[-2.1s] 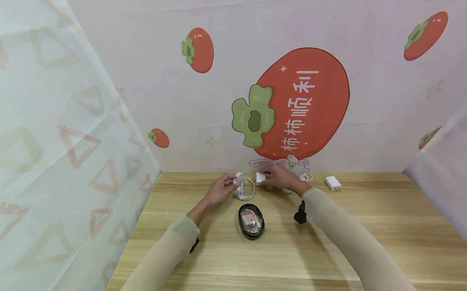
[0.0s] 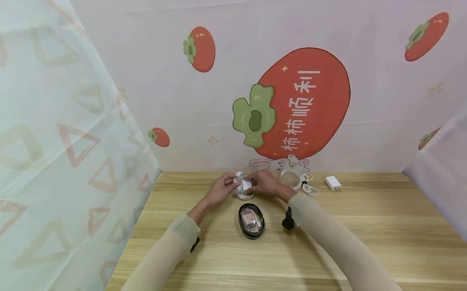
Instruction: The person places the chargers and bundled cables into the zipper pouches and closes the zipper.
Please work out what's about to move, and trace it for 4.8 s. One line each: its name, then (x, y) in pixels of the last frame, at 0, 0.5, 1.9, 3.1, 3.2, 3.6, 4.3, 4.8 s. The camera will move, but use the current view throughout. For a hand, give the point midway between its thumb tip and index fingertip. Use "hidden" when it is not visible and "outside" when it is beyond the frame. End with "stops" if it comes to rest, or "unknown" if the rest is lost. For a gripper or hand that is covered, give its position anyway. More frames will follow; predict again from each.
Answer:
left hand: (239, 182) (240, 181) (243, 180) (243, 183) (242, 183) (243, 186) (245, 185) (249, 182)
right hand: (245, 186) (244, 187) (250, 178) (253, 188) (254, 186) (256, 180) (259, 179) (260, 186)

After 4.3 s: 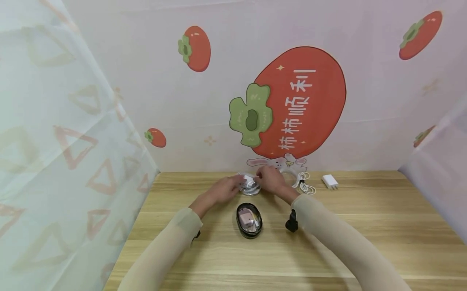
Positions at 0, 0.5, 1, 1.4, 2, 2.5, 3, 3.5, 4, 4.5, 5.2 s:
right hand: (256, 179) (258, 186) (256, 181) (255, 180) (258, 185) (257, 196) stops

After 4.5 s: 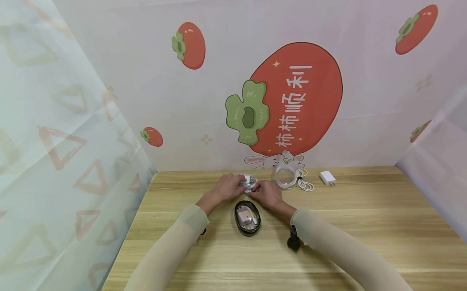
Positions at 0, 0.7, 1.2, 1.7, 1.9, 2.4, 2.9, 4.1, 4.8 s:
right hand: (250, 195) (252, 193) (257, 189) (260, 184) (260, 186) (255, 193) (252, 195) (255, 187) (253, 182)

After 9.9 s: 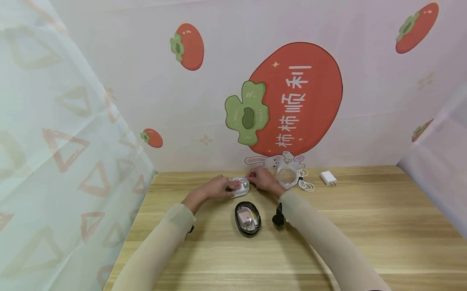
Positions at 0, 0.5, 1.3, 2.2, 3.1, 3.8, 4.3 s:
left hand: (238, 193) (238, 192) (238, 192) (244, 182) (265, 172) (282, 179) (288, 183)
right hand: (247, 180) (245, 180) (246, 179) (259, 175) (287, 167) (300, 177) (299, 183)

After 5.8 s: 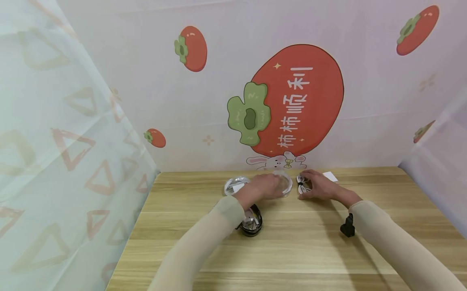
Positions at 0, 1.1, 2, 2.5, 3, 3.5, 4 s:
left hand: (284, 191) (285, 194) (284, 186) (283, 183) (282, 181) stops
right hand: (300, 187) (300, 188) (303, 186) (305, 185) (306, 185) (309, 182) (307, 180)

